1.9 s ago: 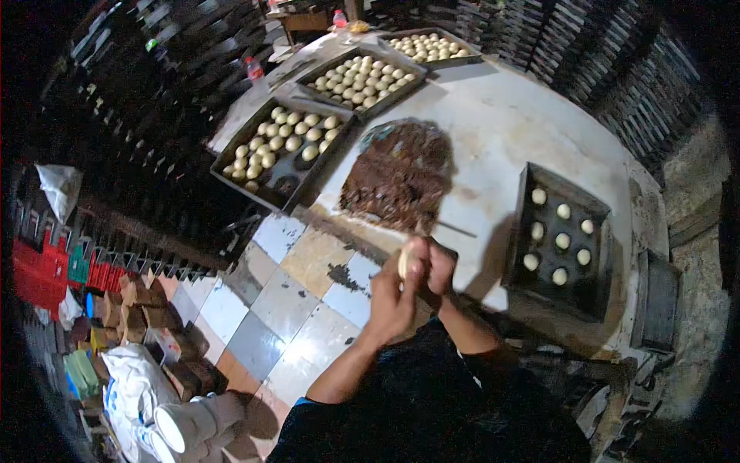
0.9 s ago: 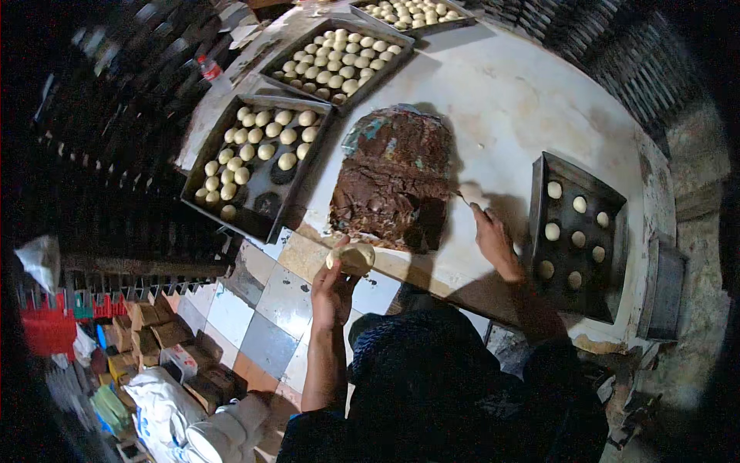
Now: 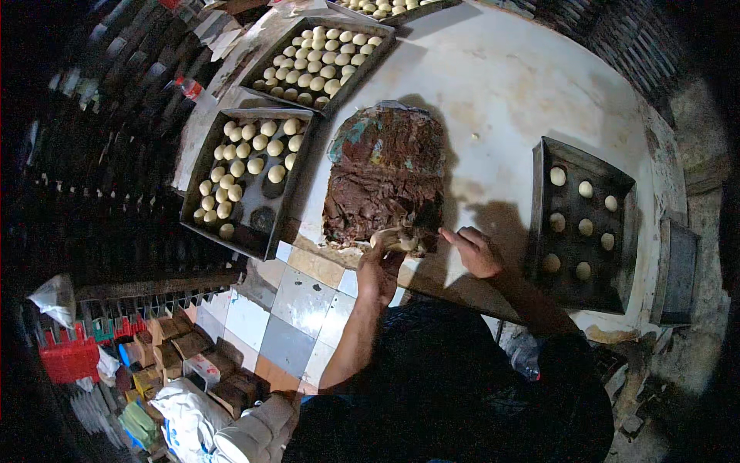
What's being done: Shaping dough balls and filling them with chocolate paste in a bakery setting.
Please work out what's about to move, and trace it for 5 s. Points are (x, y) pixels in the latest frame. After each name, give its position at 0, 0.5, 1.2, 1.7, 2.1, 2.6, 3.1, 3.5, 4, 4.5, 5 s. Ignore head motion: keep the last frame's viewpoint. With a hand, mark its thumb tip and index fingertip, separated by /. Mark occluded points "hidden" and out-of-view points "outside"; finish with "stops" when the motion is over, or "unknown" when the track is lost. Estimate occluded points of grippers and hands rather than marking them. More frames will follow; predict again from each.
pale dough ball: (393, 240) (323, 303) (305, 415) (495, 392) (602, 331) (628, 327) (607, 292) (596, 276) hidden hidden hidden
thin metal spoon: (430, 235) (443, 237) (461, 239) stops
pale dough ball: (585, 227) (585, 227) (585, 227) (585, 227) (585, 227) (585, 227) (585, 227) (585, 227) (578, 227) (570, 222) (579, 226)
left hand: (376, 238)/(389, 234) (346, 314)/(307, 291) (325, 420)/(309, 412) (484, 406)/(496, 366) (589, 333)/(599, 315) (641, 346)/(647, 300) (583, 323)/(588, 306) (565, 267)/(562, 248) (537, 261)/(542, 254) (530, 264)/(536, 256) (530, 261)/(536, 254)
right hand: (459, 246)/(446, 234) (324, 318)/(331, 292) (313, 427)/(309, 412) (502, 393)/(516, 375) (603, 332)/(615, 322) (620, 338)/(633, 330) (601, 311)/(607, 295) (588, 290)/(599, 267) (569, 217)/(573, 214) (569, 221)/(573, 218) (572, 221)/(576, 220)

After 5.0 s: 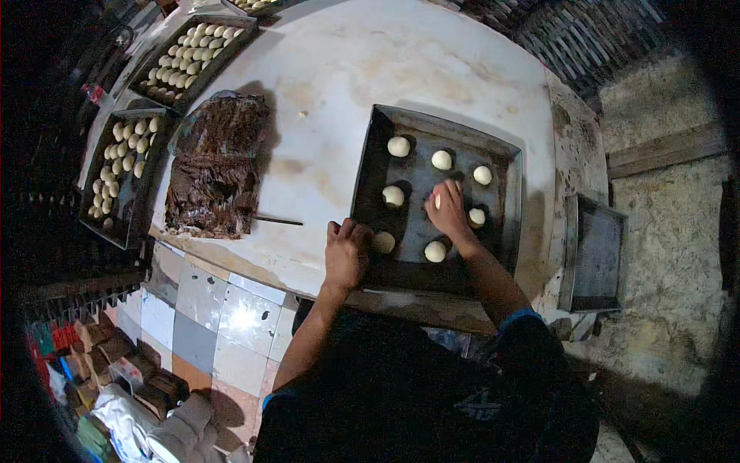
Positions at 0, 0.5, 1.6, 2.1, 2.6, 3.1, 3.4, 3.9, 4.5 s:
pale dough ball: (438, 201) (426, 190) (426, 190) hidden hidden hidden hidden hidden hidden
left hand: (361, 241)/(368, 234) (362, 240)/(368, 234) (257, 376)/(263, 384) (235, 400)/(240, 398) (242, 409)/(247, 406) (246, 441)/(251, 436) (246, 459)/(249, 456) outside outside
right hand: (428, 196)/(432, 195) (447, 214)/(457, 189) (220, 307)/(215, 299) (229, 280)/(234, 278) (120, 356)/(122, 354) (186, 442)/(187, 439) outside outside outside

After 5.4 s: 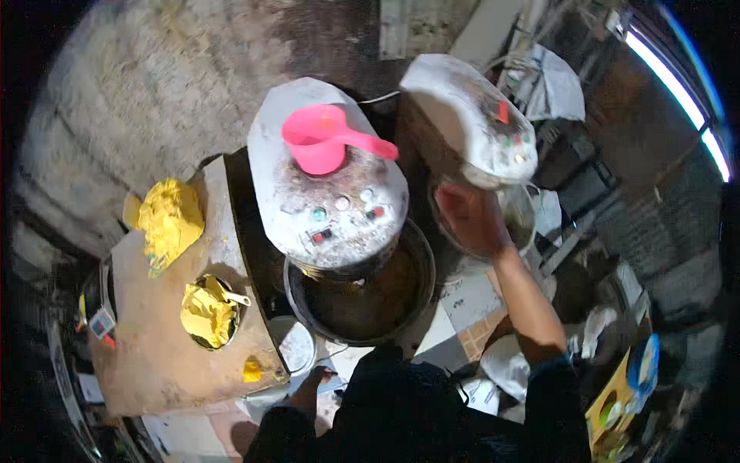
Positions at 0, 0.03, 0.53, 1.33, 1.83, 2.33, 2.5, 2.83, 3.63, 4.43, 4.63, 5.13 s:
pink plastic scoop: (316, 138) (316, 138) (320, 138) (504, 206) (512, 231) (506, 238) stops
left hand: (337, 370)/(339, 373) (338, 369)/(340, 373) (366, 390)/(363, 389) (425, 340)/(418, 340) (428, 338)/(422, 341) (439, 350)/(429, 353) (437, 351)/(427, 353) (436, 352)/(430, 353) (434, 359)/(429, 354) (432, 365)/(431, 357) (437, 360)/(431, 358) (437, 368)/(433, 358)
right hand: (460, 207)/(459, 204) (440, 185)/(440, 184) (345, 125)/(356, 146) (526, 219)/(521, 213) (530, 237)/(525, 244) (525, 244)/(522, 249) (525, 241)/(522, 246) (522, 239)/(518, 250) (518, 240)/(512, 253) (519, 243)/(519, 254) stops

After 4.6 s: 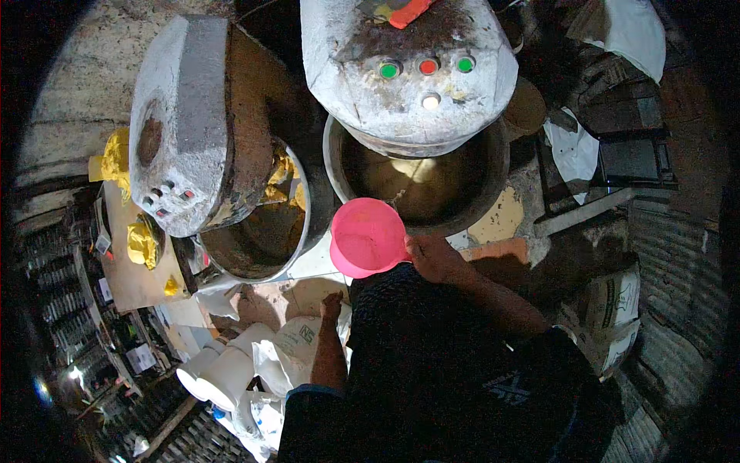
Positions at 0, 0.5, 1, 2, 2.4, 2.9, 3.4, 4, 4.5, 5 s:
pink plastic scoop: (368, 237) (365, 241) (364, 243) (358, 245) (313, 230) (140, 151) (143, 114) (150, 107) (150, 107) hidden
left hand: (341, 297)/(339, 293) (341, 305)/(341, 293) (339, 294)/(340, 290) (339, 300)/(339, 300) (325, 300)/(330, 296) (345, 334)/(344, 331) (331, 351)/(332, 353) (195, 342)/(197, 335) (159, 404)/(143, 382) (167, 409)/(155, 400)
right hand: (405, 241)/(410, 251) (403, 247)/(412, 252) (406, 248)/(408, 254) (406, 257)/(400, 244) (351, 228)/(365, 222) (143, 130)/(170, 140) (140, 99)/(152, 102) (130, 260)/(132, 251) (163, 385)/(160, 382) (164, 401)/(162, 395)

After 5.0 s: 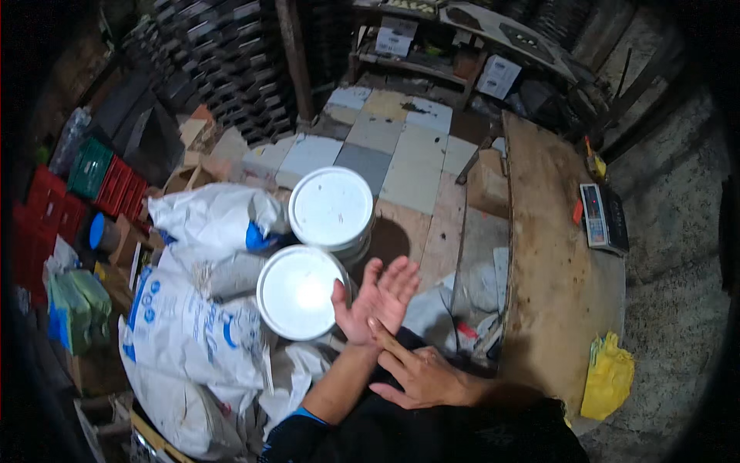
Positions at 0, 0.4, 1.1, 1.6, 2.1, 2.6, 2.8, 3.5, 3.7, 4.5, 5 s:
empty metal baking tray: hidden hidden hidden hidden hidden hidden hidden (307, 55) (303, 51) (348, 5) outside
left hand: (333, 279)/(379, 258) (377, 158)/(414, 145) (419, 33)/(444, 33) (412, 35)/(415, 40) (363, 109)/(365, 113) (341, 92)/(337, 95) (336, 90)/(334, 95) (297, 91)/(290, 93) (300, 82)/(293, 85) (357, 17)/(350, 12) outside
right hand: (378, 380)/(390, 356) (420, 226)/(425, 218) (446, 56)/(445, 54) (440, 40)/(442, 42) (408, 16)/(410, 16) (357, 4)/(358, 4) (350, 6)/(351, 4) (336, 3)/(336, 0) (343, 4)/(343, 1) (352, 10)/(347, 13) outside

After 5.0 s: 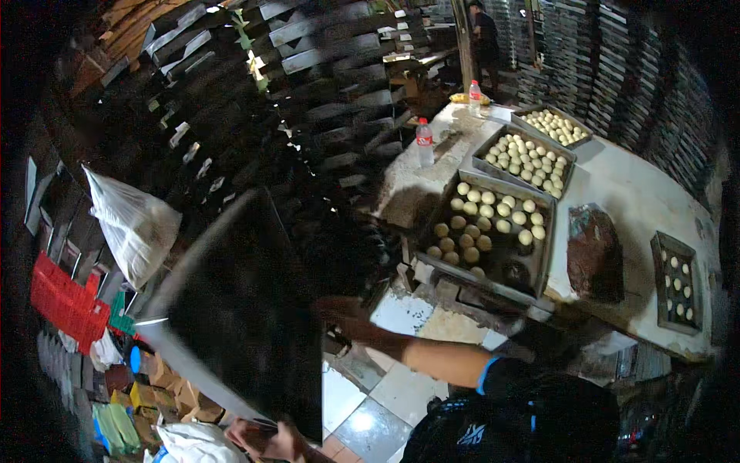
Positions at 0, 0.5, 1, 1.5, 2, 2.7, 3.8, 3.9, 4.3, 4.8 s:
empty metal baking tray: (243, 318) (505, 224) (672, 279) (678, 292) (681, 281) stops
pale dough ball: (525, 236) (525, 236) (525, 236) (527, 236) (605, 261) (596, 336) (601, 289) stops
left hand: (269, 417)/(237, 424) (469, 318)/(446, 303) (614, 285)/(616, 264) (532, 243)/(523, 244) (599, 272)/(593, 240) (605, 333)/(595, 319) (594, 283)/(592, 286) (596, 282)/(593, 285) (594, 284)/(589, 288) (595, 282)/(597, 285)
right hand: (324, 312)/(320, 298) (524, 357)/(537, 331) (670, 353)/(669, 345) (686, 357)/(682, 361) (617, 301)/(622, 286) (602, 316)/(590, 318) (625, 296)/(621, 291) (627, 295)/(623, 292) (626, 294)/(622, 293) (628, 293)/(625, 299)

